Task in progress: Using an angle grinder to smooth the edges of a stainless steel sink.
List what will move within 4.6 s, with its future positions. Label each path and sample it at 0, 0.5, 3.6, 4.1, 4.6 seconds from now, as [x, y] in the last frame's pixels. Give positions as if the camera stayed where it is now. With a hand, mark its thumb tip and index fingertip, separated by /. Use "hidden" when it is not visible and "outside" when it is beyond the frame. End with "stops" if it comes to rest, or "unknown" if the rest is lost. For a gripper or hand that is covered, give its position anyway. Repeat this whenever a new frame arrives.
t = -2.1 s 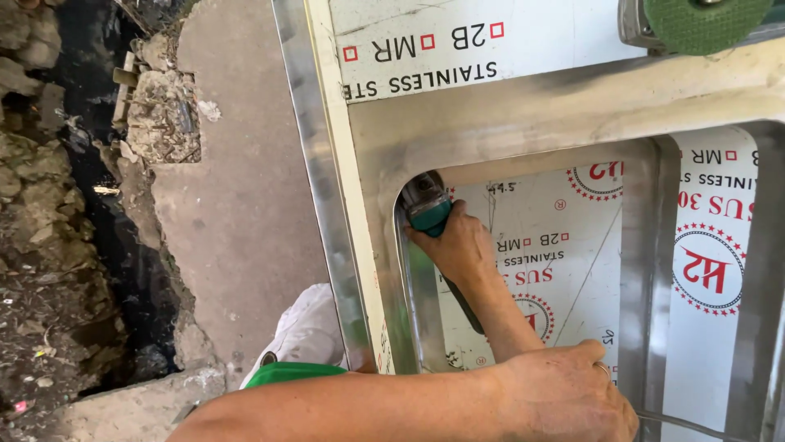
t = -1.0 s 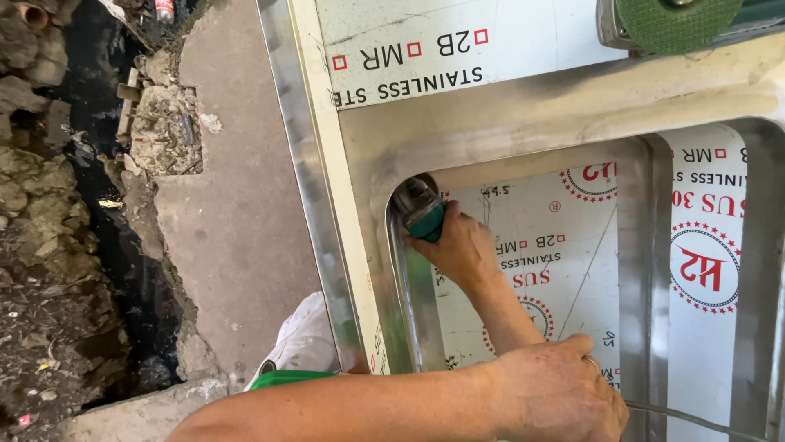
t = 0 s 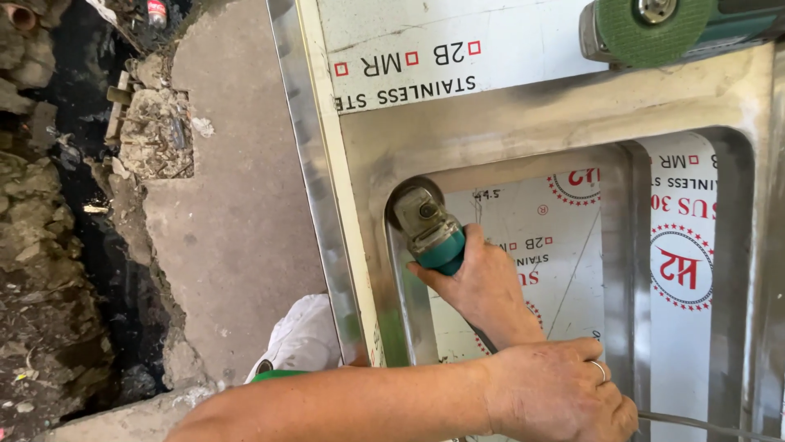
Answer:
teal and black angle grinder with dark disc: [446, 255] [423, 230] hidden hidden hidden
left hand: [602, 427]/[593, 410] [580, 418]/[571, 397] outside outside outside
right hand: [414, 270]/[463, 245] [401, 243]/[441, 227] unknown

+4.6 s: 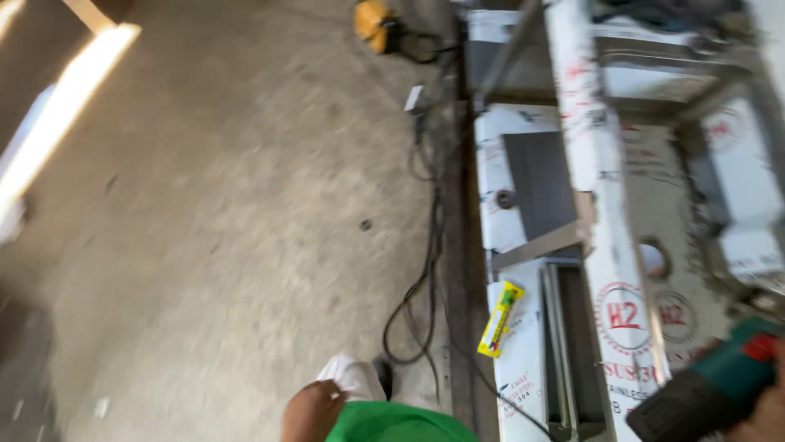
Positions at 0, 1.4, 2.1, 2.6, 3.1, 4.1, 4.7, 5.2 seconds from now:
teal and black angle grinder with dark disc: hidden [632, 140] [647, 118] [660, 117] [657, 159] [661, 131] [651, 140] [648, 137]
left hand: [345, 394]/[340, 391] [612, 23]/[607, 25] outside [753, 22]/[768, 9] [695, 62]/[725, 34] [699, 58]/[716, 37] stops

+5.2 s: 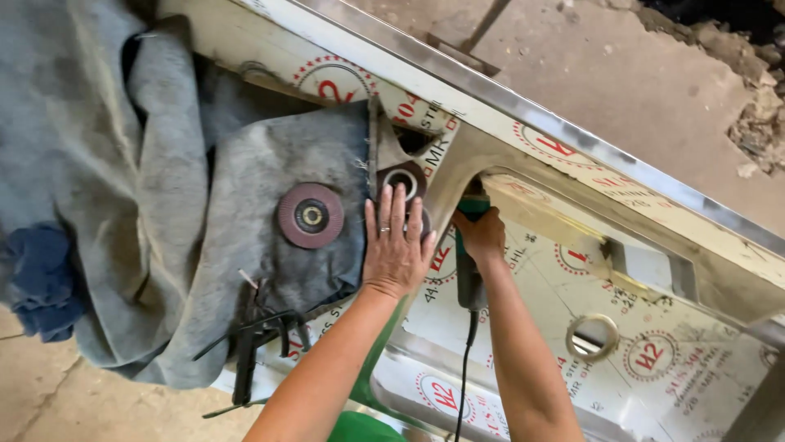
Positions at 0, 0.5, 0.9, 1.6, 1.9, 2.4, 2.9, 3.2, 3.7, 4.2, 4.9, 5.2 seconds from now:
teal and black angle grinder with dark disc: [470, 243] [471, 243] [480, 247] [488, 249] [495, 251] [497, 255] [491, 247] [478, 242] [478, 245] [500, 252] [480, 250] [482, 264]
right hand: [451, 216]/[487, 218] [451, 218]/[484, 223] [461, 226]/[491, 233] [468, 228]/[497, 235] [472, 232]/[503, 236] [476, 234]/[508, 239] [470, 229]/[502, 234] [459, 220]/[489, 228] [459, 218]/[488, 229] [475, 231]/[507, 237] [463, 227]/[490, 232] [476, 240]/[490, 246]

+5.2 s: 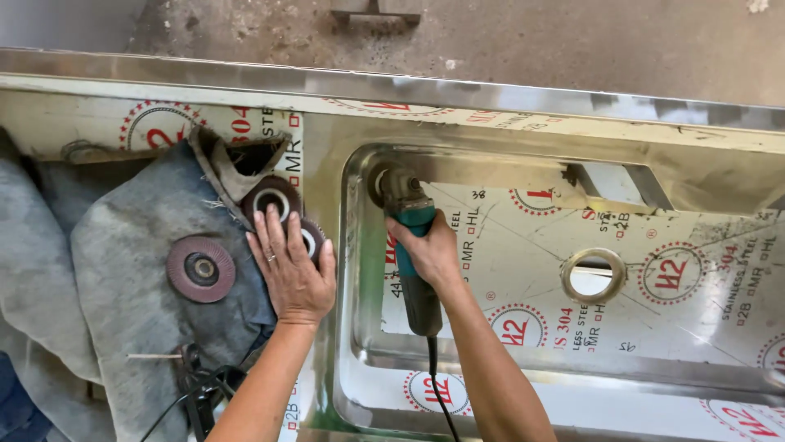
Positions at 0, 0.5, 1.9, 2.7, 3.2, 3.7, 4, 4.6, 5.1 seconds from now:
teal and black angle grinder with dark disc: [412, 246] [410, 235] [409, 224] [398, 222] [417, 220] [473, 226] [520, 227] [550, 231] [543, 233]
right hand: [391, 225]/[420, 222] [386, 217]/[409, 210] [384, 207]/[409, 204] [367, 201]/[407, 198] [388, 197]/[427, 201] [451, 200]/[485, 208] [501, 199]/[534, 210] [540, 200]/[561, 218] [531, 202]/[551, 220]

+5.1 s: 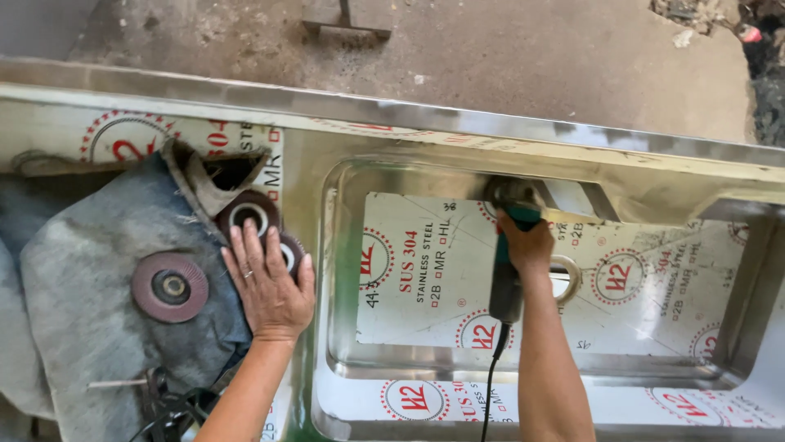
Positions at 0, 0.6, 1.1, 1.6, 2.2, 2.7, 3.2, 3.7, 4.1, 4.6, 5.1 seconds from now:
teal and black angle grinder with dark disc: [510, 243] [510, 242] [505, 243] [506, 242] [507, 246] [480, 241] [501, 240] [495, 242] [505, 243] [421, 235] [380, 231]
right hand: [499, 214]/[517, 231] [506, 210]/[528, 230] [501, 216]/[526, 236] [504, 208]/[525, 231] [513, 215]/[521, 241] [470, 206]/[495, 226] [487, 208]/[508, 228] [479, 210]/[509, 227] [490, 212]/[517, 227] [395, 211]/[428, 216] [349, 216]/[389, 210]

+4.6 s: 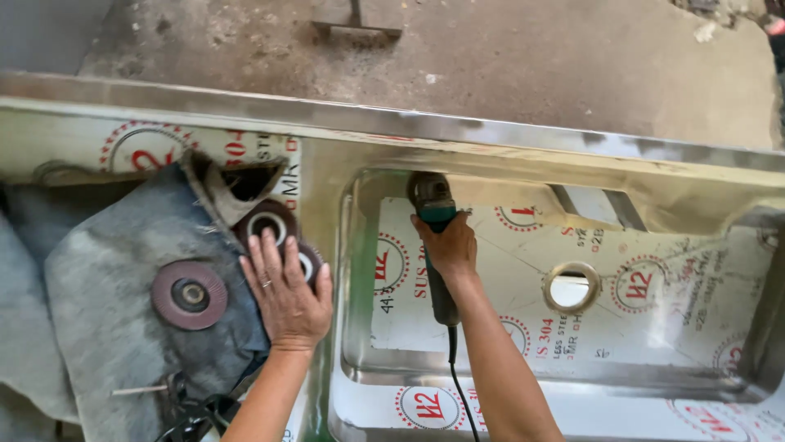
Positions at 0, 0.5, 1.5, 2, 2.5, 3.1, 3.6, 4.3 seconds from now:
teal and black angle grinder with dark disc: [438, 243] [397, 239] [402, 239] [408, 249] [411, 251] [409, 244] [415, 258] [404, 247]
right hand: [412, 219]/[445, 224] [365, 224]/[405, 217] [371, 227]/[405, 222] [386, 231]/[403, 226] [393, 223]/[401, 228] [389, 215]/[400, 222] [400, 234]/[409, 235] [381, 258]/[418, 234]

